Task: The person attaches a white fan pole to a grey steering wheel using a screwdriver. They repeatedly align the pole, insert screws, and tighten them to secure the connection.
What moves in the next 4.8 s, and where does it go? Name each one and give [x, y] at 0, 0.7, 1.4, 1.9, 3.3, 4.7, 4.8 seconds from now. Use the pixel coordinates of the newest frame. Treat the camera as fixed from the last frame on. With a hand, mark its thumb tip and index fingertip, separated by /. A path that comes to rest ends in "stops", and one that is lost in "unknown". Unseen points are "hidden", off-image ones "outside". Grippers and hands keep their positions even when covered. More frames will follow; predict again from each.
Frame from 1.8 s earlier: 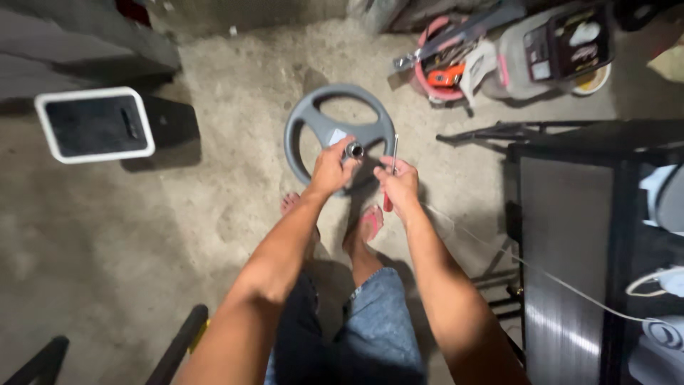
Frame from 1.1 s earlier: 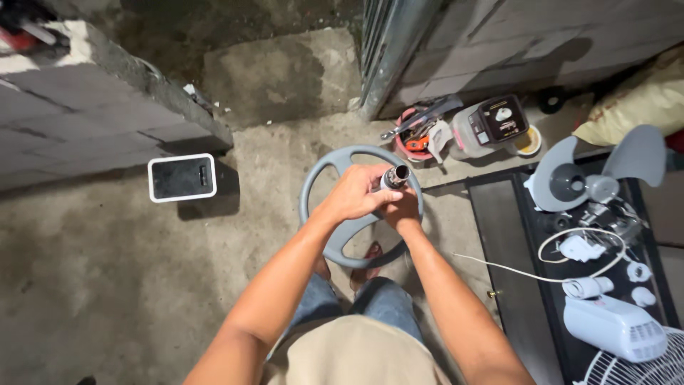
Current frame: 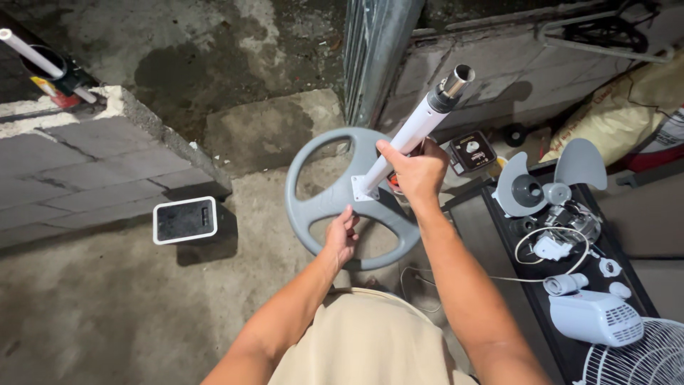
red-handled screwdriver: hidden [445, 138] [384, 196] [378, 198] [419, 187] [399, 156] [399, 156]
left hand: [349, 209]/[353, 212] [355, 204]/[356, 214] [352, 201]/[355, 209] [352, 200]/[353, 210] [352, 205]/[352, 214] [363, 227]/[363, 216] [364, 226]/[365, 218]
right hand: [382, 143]/[398, 148] [398, 137]/[412, 136] [382, 204]/[383, 198] [374, 201]/[374, 196] [416, 207]/[423, 182] [379, 184]/[392, 174] [379, 185]/[392, 175]

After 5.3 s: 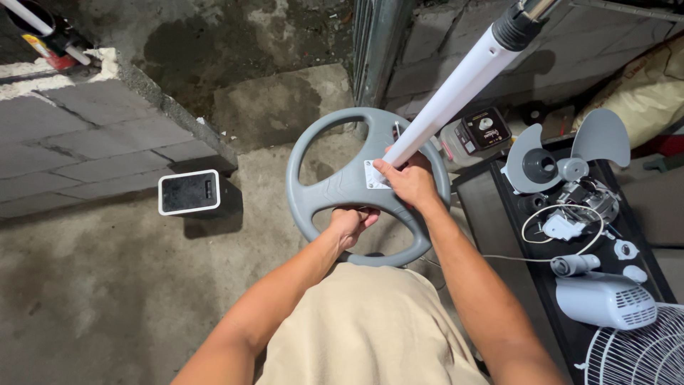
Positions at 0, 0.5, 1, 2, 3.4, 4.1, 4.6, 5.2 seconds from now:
red-handled screwdriver: [398, 133] [397, 133] [396, 132] [393, 133] [386, 132] stops
left hand: [369, 212]/[372, 201] [365, 215]/[368, 207] [366, 212]/[364, 204] [365, 205]/[362, 194] [354, 197]/[357, 194] [345, 193]/[353, 192] stops
right hand: [377, 165]/[391, 154] [377, 165]/[390, 154] [375, 166]/[389, 155] [372, 167]/[388, 156] [365, 167]/[379, 157] stops

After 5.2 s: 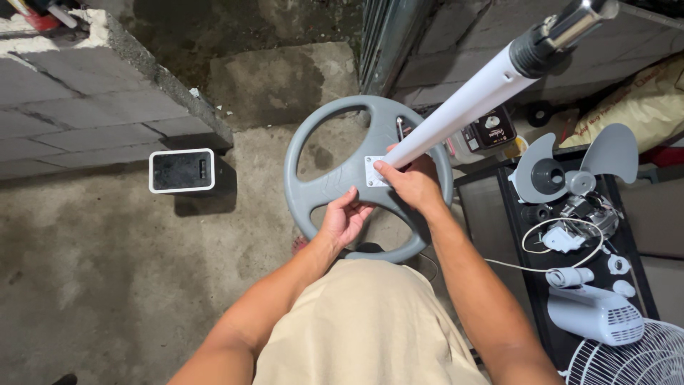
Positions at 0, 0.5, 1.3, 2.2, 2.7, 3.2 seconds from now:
fan stand with white pole and grey wheel-shaped base: [378, 170] [378, 168] [385, 168] [392, 171] stops
red-handled screwdriver: [401, 129] [418, 188] [409, 193] [430, 175] stops
left hand: [351, 187]/[362, 187] [351, 186]/[361, 187] [359, 186]/[368, 185] [365, 205]/[374, 188] [367, 209]/[368, 194] [373, 204]/[374, 190]
right hand: [377, 167]/[390, 154] [414, 198]/[412, 192] [411, 203]/[416, 190] [407, 170]/[423, 145] [406, 169]/[418, 149] [406, 172]/[420, 152]

